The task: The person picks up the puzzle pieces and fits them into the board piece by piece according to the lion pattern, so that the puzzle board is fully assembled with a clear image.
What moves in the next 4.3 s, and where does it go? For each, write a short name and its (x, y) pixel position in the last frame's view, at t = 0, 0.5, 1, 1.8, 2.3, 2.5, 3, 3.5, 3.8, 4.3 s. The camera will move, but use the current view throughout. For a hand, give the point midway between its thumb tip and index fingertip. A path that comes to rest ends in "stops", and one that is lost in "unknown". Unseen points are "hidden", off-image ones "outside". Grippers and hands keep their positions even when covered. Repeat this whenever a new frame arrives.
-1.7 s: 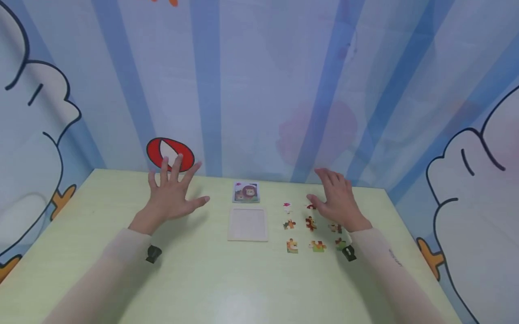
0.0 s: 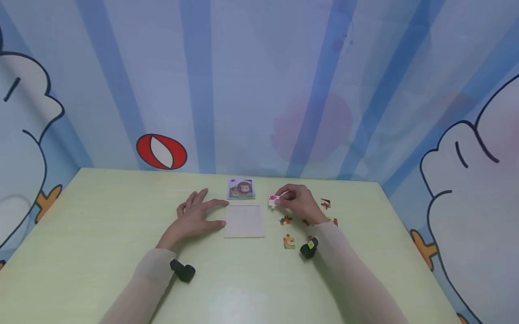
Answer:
white corner puzzle piece with pink spot: (273, 202) (249, 209) (238, 211) (233, 210) stops
right hand: (273, 196) (251, 200) (241, 203) (238, 203) (241, 198) (251, 194) (285, 187) (303, 194) (303, 196) (296, 194)

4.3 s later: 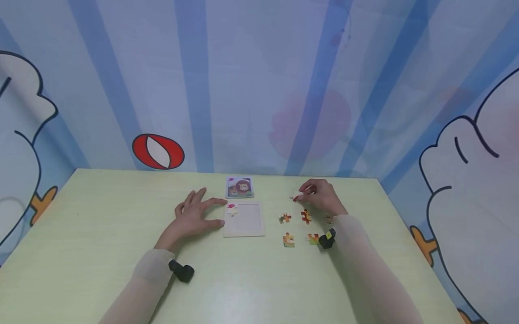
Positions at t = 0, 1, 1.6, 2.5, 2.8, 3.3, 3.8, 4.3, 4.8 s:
white puzzle piece with brown mane arc: (298, 197) (261, 202) (246, 208) stops
right hand: (295, 192) (262, 196) (249, 201) (246, 202) (247, 203) (248, 202) (258, 192) (289, 189) (312, 190)

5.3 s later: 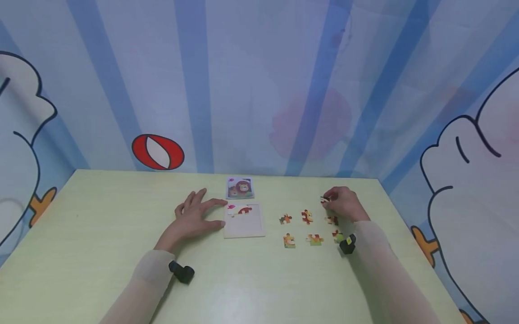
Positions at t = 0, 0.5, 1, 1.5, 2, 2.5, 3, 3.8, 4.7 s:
puzzle piece with dark corner and mane: (325, 201) (318, 197) (302, 196) (289, 195) (271, 199) (259, 205) (254, 208) stops
right hand: (317, 197) (312, 192) (298, 190) (286, 191) (271, 195) (259, 199) (253, 202) (254, 203) (270, 198)

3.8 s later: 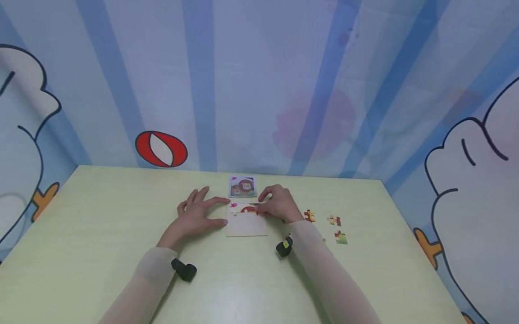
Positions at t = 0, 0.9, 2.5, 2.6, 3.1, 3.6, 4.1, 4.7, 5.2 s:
green and orange edge puzzle piece: (288, 218) (288, 218) (286, 215) (285, 214) (270, 211) (256, 214) (241, 216) (236, 217) (236, 217)
right hand: (256, 202) (273, 198) (286, 210) (285, 209) (270, 205) (259, 205) (245, 209) stops

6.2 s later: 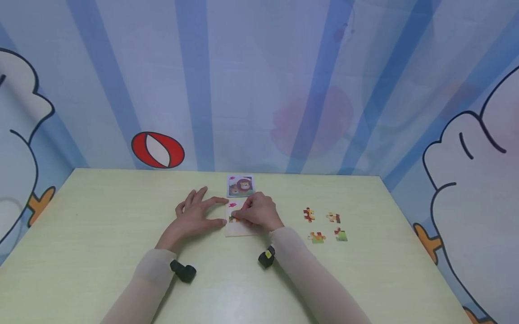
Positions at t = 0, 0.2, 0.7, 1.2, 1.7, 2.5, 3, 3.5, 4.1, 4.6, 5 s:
brown and yellow lion puzzle piece: (309, 214) (309, 214) (309, 214) (309, 214) (309, 214) (309, 214) (309, 213) (296, 212) (272, 215) (256, 218) (248, 218)
right hand: (239, 211) (239, 211) (239, 210) (248, 202) (279, 200) (304, 208) (304, 208) (294, 203) (270, 204) (255, 205) (248, 207)

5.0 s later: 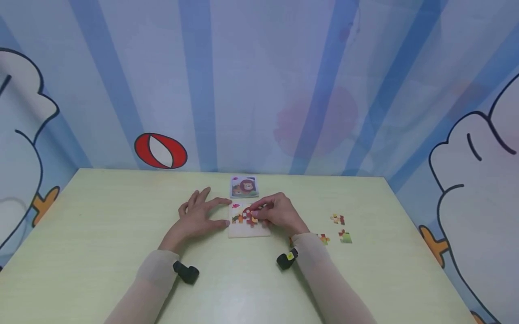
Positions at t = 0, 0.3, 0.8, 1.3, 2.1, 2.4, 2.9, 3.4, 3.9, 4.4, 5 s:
lion face edge puzzle piece: (338, 219) (338, 219) (338, 219) (338, 219) (338, 219) (338, 219) (338, 219) (338, 219) (338, 219) (338, 218) (328, 215)
right hand: (251, 208) (249, 208) (248, 208) (251, 208) (263, 200) (278, 199) (302, 198) (322, 203) (334, 209) (334, 214) (326, 209)

